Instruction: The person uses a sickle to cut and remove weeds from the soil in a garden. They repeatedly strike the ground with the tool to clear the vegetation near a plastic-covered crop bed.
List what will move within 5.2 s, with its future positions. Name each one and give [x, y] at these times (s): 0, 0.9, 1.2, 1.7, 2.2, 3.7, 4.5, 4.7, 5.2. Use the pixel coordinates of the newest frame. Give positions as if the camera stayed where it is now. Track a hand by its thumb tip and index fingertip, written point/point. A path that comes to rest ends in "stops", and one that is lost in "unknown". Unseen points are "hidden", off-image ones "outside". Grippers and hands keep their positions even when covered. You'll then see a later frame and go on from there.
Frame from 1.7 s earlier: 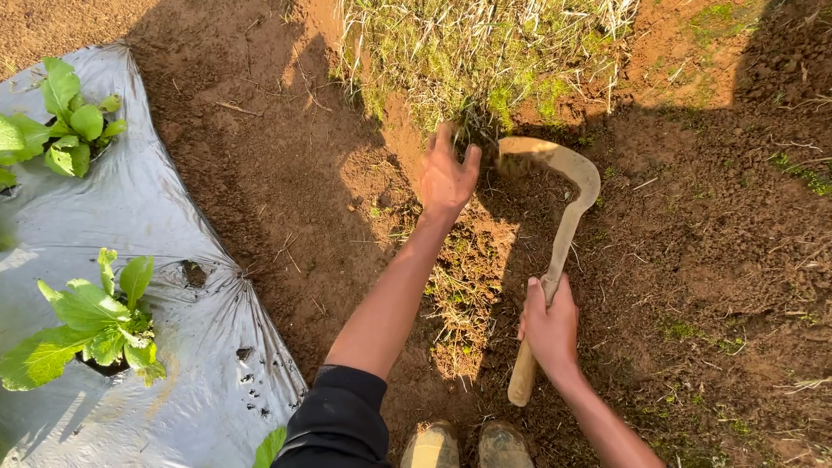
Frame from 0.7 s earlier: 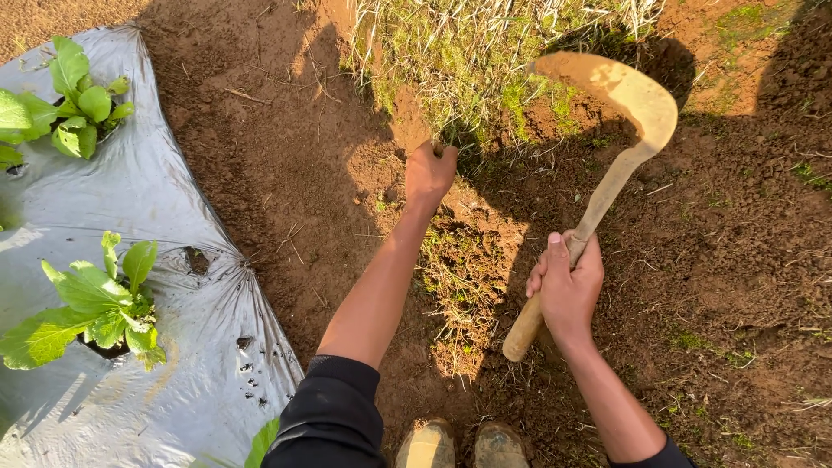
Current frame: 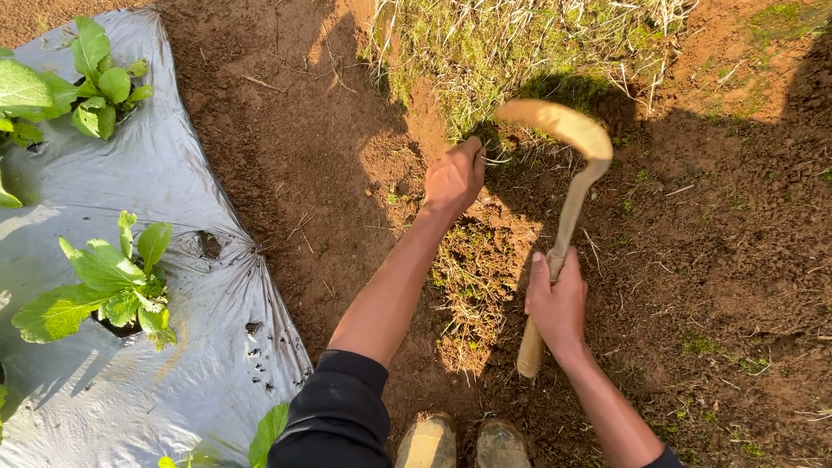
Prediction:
curved sickle with wooden handle: [572, 208] [548, 228] [567, 220] [536, 248] [535, 230] [528, 266] [563, 252] [546, 248] [572, 246]
mossy weed clump with soil: [482, 146] [468, 164] [463, 175] [440, 175] [458, 160] [452, 159] [416, 194] stops
left hand: [481, 154]/[479, 159] [468, 170]/[471, 177] [471, 181]/[466, 185] [450, 193]/[431, 180] [467, 183]/[452, 179] [443, 181]/[447, 161] [479, 225]/[482, 220] [478, 212]/[480, 207] [474, 212]/[481, 206]
right hand: [539, 260]/[535, 261] [524, 279]/[521, 280] [535, 276]/[532, 278] [516, 298]/[511, 298] [517, 276]/[513, 276] [522, 306]/[519, 312] [542, 295]/[538, 298] [531, 292]/[525, 294] [550, 289]/[546, 297]

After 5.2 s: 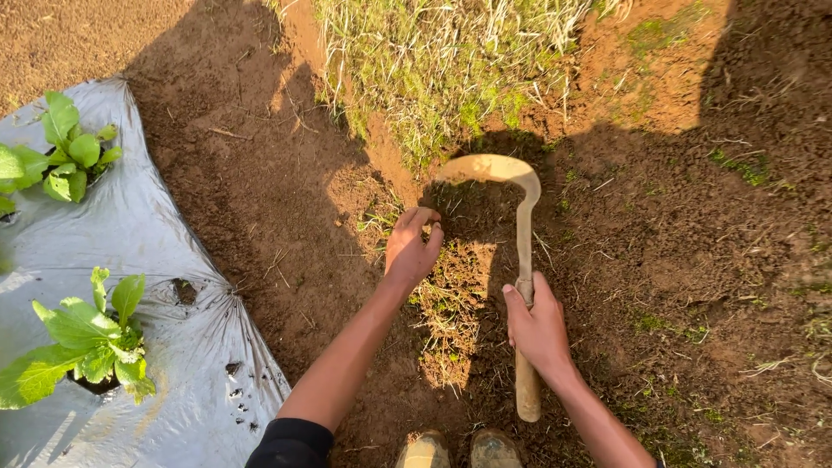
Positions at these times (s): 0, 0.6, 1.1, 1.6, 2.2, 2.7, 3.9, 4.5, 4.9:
curved sickle with wooden handle: [524, 247] outside outside outside outside outside outside outside outside
left hand: [435, 228]/[440, 222] [659, 82]/[677, 79] outside outside outside outside outside outside outside
right hand: [510, 290]/[508, 298] [732, 145]/[731, 151] outside outside outside [792, 70]/[802, 64] [718, 88]/[697, 88] [769, 38]/[742, 35] [762, 44]/[744, 40]

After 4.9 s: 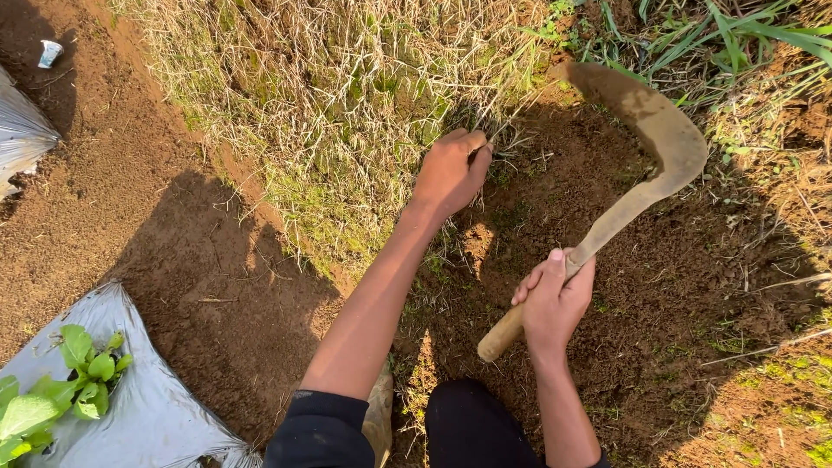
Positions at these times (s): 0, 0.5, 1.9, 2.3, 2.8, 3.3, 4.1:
curved sickle with wooden handle: [624, 209] [631, 208] [594, 219] [564, 212] [578, 208] [566, 210] [557, 215]
long thin grass stalk: [517, 101] [516, 107] [461, 137] [496, 112] [507, 101] [504, 94] [493, 93]
left hand: [488, 150]/[491, 159] [490, 150]/[495, 153] [420, 185]/[422, 181] [473, 166]/[459, 141] [485, 152]/[483, 123] [466, 147]/[476, 135] [455, 141]/[470, 136]
right hand: [562, 254]/[551, 252] [565, 252]/[558, 252] [544, 261]/[537, 261] [527, 254]/[516, 256] [545, 252]/[535, 255] [536, 252]/[525, 256] [525, 256]/[513, 259]

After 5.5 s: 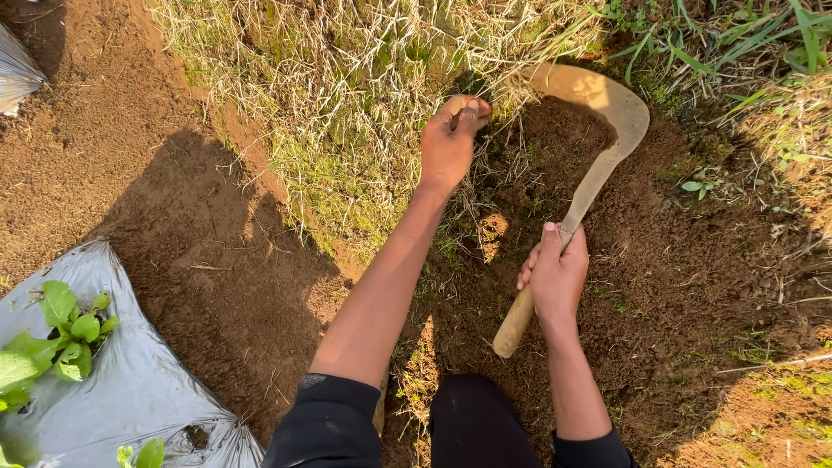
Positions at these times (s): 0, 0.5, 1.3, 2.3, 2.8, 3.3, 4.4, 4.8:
curved sickle with wooden handle: [593, 182] [618, 186] [617, 193] [623, 202] [627, 182] [602, 212] [618, 246] [565, 273]
long thin grass stalk: [520, 65] [522, 69] [513, 72] [516, 76] [523, 87] [518, 96] [529, 111] [494, 128]
left hand: [473, 106]/[490, 105] [476, 113]/[493, 111] [471, 117]/[483, 121] [475, 126]/[485, 133] [508, 135]/[508, 147] [486, 158]/[485, 166] [497, 204]/[491, 181] [457, 192]/[457, 195]
right hand: [555, 228]/[541, 230] [571, 236]/[558, 235] [574, 243]/[561, 246] [573, 255]/[563, 254] [574, 234]/[563, 237] [568, 259]/[558, 264] [581, 295]/[574, 299] [550, 311]/[541, 319]

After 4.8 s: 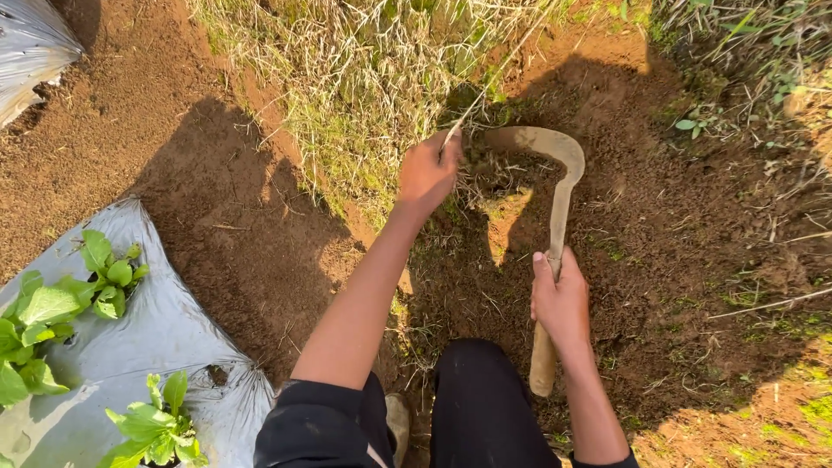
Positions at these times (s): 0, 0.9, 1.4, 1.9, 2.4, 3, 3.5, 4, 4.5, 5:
curved sickle with wooden handle: [559, 221] [612, 124] [656, 144] [614, 183] [622, 214] [538, 200] [543, 206] [570, 203] [560, 211] [523, 209]
long thin grass stalk: [494, 78] [494, 86] [452, 129] hidden hidden hidden hidden hidden hidden hidden
tuft of dry weeds: hidden [433, 176] [433, 176] [433, 176] [443, 214] [450, 174] stops
left hand: [456, 142]/[458, 148] [440, 139]/[434, 179] [384, 200]/[380, 220] [387, 204]/[372, 178] [421, 226]/[435, 229] [442, 187]/[439, 160] [435, 176]/[435, 159] [448, 182]/[448, 165] [443, 182]/[440, 162] [446, 182]/[440, 154]
right hand: [543, 257]/[534, 265] [573, 174]/[564, 176] [591, 186]/[584, 189] [559, 216]/[554, 216] [568, 247]/[560, 248] [508, 232]/[495, 236] [508, 244]/[496, 244] [525, 239]/[512, 240] [519, 244]/[507, 242] [497, 239]/[493, 230]

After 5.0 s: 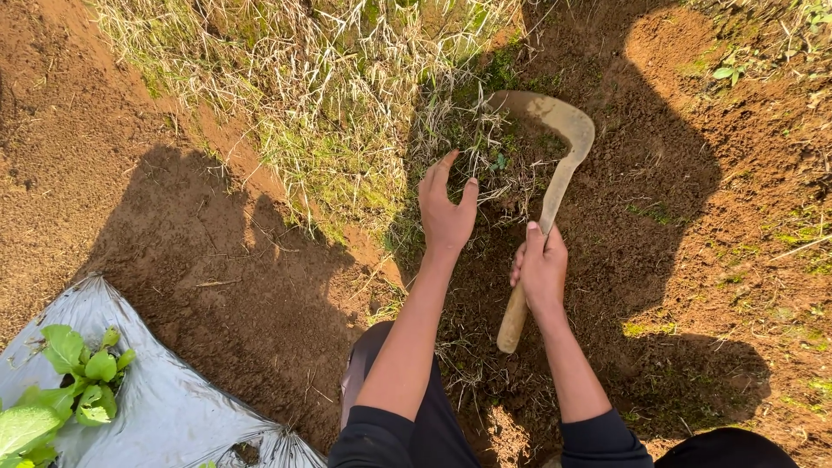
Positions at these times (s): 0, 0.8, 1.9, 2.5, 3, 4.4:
curved sickle with wooden handle: [555, 192] [543, 209] [579, 206] [583, 194] [553, 210] [581, 205]
tuft of dry weeds: [491, 162] [483, 164] [471, 166] [466, 156] [466, 154] [461, 158]
left hand: [472, 181]/[458, 152] [466, 181]/[453, 157] [490, 169]/[463, 150] [475, 143]/[474, 142] [469, 146]/[472, 145] [470, 155]/[455, 151]
right hand: [536, 229]/[526, 221] [525, 243]/[513, 243] [546, 244]/[531, 250] [547, 239]/[530, 243] [527, 248]/[514, 253] [545, 244]/[532, 252]

